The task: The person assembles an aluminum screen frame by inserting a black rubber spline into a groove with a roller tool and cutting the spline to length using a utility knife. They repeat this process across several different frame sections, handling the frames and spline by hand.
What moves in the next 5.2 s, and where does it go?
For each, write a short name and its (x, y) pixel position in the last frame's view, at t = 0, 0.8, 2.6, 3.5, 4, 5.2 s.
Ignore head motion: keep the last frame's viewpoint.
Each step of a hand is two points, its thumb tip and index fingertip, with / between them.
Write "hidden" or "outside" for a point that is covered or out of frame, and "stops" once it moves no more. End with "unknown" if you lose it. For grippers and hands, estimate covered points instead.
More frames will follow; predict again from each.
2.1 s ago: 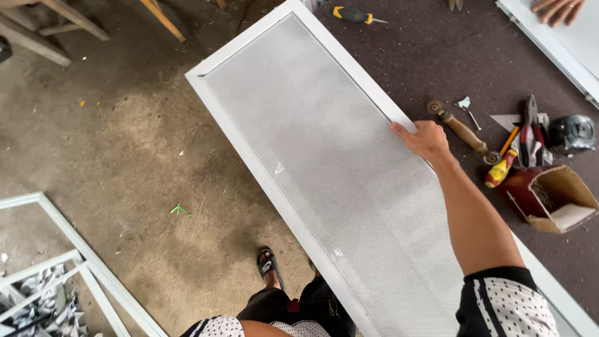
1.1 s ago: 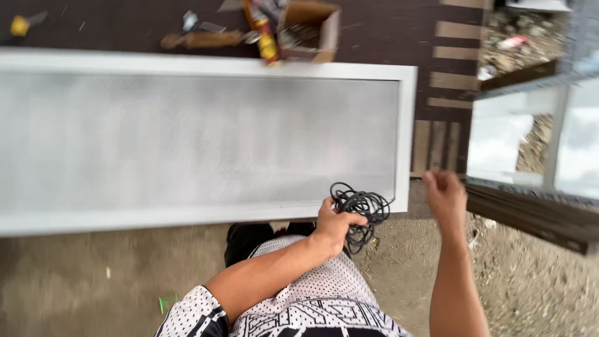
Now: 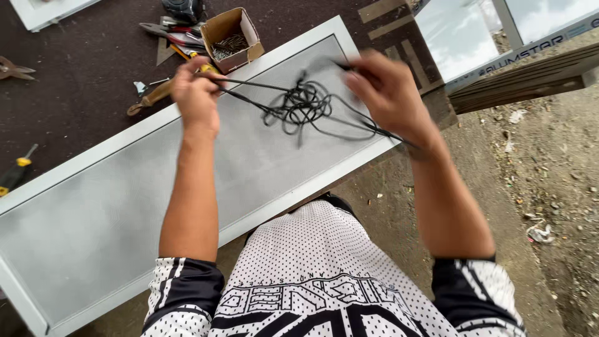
black rubber spline cord: (304, 105) (268, 117) (177, 197) (138, 195) stops
black and yellow screwdriver: (14, 174) (14, 174) (14, 174) (16, 160) outside (172, 133)
wooden-handled spline roller: (154, 95) (154, 95) (154, 95) (154, 95) (154, 95) (288, 131)
left hand: (213, 89)/(209, 63) (244, 119)/(253, 114) outside (24, 171)/(6, 164) outside (177, 133)/(188, 136)
right hand: (355, 77)/(353, 74) (346, 131)/(344, 125) (349, 154)/(346, 152) (305, 264)/(312, 244) (302, 262)/(310, 244) (299, 143)/(294, 132)

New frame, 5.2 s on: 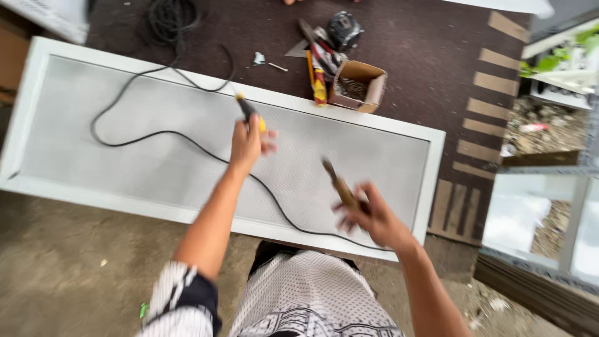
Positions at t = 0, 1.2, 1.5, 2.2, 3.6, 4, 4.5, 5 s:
black rubber spline cord: (178, 133) (309, 206) (320, 127) stops
wooden-handled spline roller: (346, 192) (422, 234) (430, 248) (423, 247) (385, 241) (371, 240) (347, 236) (311, 231)
left hand: (255, 116)/(258, 123) (388, 229)/(379, 223) (404, 237)/(402, 211) (405, 238)/(404, 205) (378, 218)/(370, 179) (351, 208)/(334, 169) unknown
right hand: (349, 210)/(351, 197) (419, 250)/(423, 235) (430, 254)/(437, 255) (423, 254)/(438, 250) (387, 249)/(405, 247) (368, 246)/(386, 245) (343, 241)/(361, 240) (306, 235)/(325, 230)

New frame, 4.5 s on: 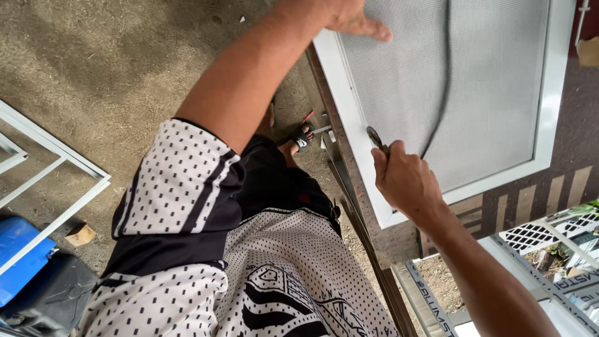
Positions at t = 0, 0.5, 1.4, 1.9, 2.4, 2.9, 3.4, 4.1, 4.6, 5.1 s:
white aluminum frame with mesh screen: (445, 70) (445, 70) (445, 70) (445, 70) (445, 70) (445, 70) (445, 70) outside outside outside
wooden-handled spline roller: (384, 149) (369, 101) (351, 38) outside outside outside outside (353, 42) outside outside
right hand: (376, 149)/(386, 167) (359, 98)/(376, 118) (339, 34)/(362, 60) outside/(343, 5) outside outside outside (327, 37)/(351, 60) outside outside

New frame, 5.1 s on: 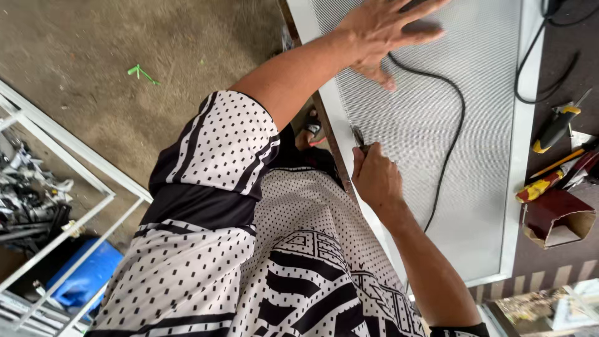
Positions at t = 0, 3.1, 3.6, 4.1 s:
wooden-handled spline roller: (363, 147) outside (333, 8) (352, 40)
right hand: (356, 154)/(367, 161) outside outside (330, 46)/(358, 37)

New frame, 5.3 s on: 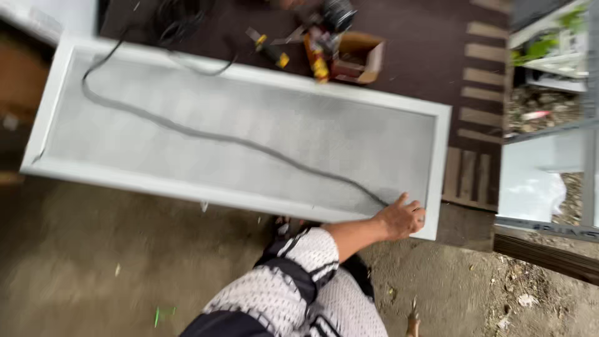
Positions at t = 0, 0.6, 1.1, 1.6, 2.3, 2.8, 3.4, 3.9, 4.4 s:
black rubber spline cord: (215, 137) (277, 159) (277, 159) (277, 159) (292, 168) (321, 179) (329, 184) (319, 178) (314, 184)
black and yellow screwdriver: (271, 51) (271, 51) (262, 50) (337, 113) (482, 234) (450, 218) (455, 222) (459, 226) (453, 226)
wooden-handled spline roller: (413, 324) (471, 150) (477, 155) stops
left hand: (408, 226)/(408, 220) (379, 151)/(380, 140) (262, 38)/(252, 32) unknown
right hand: (405, 295)/(408, 291) (469, 165)/(480, 153) (450, 276)/(458, 269) (441, 261)/(447, 249) (481, 239)/(480, 232) (453, 220)/(447, 211) (448, 221)/(451, 218) (461, 228)/(451, 222) (451, 226)/(444, 218)

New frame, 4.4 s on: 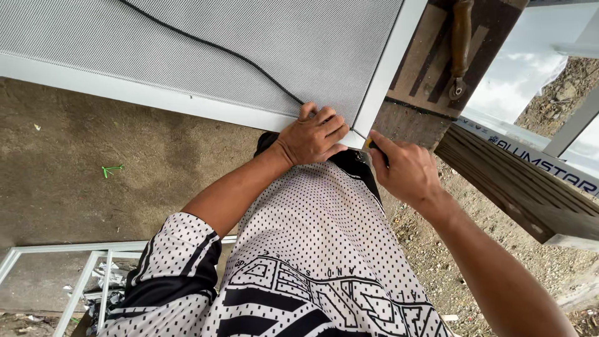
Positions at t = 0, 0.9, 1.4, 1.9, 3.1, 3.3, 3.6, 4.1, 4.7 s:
black rubber spline cord: (223, 49) (214, 47) (226, 43) (218, 32) (243, 44) (242, 48) (241, 46) (244, 42) (250, 53)
black and yellow screwdriver: (376, 148) (362, 158) (365, 156) (368, 153) (376, 158) (362, 164) (365, 157) (374, 151) (363, 153)
right hand: (373, 149)/(371, 134) (363, 155)/(370, 157) (365, 151)/(366, 141) (369, 146)/(372, 149) (378, 157)/(382, 159) (366, 158)/(366, 151) (365, 151)/(367, 143) (377, 150)/(382, 155) (366, 152)/(367, 141)

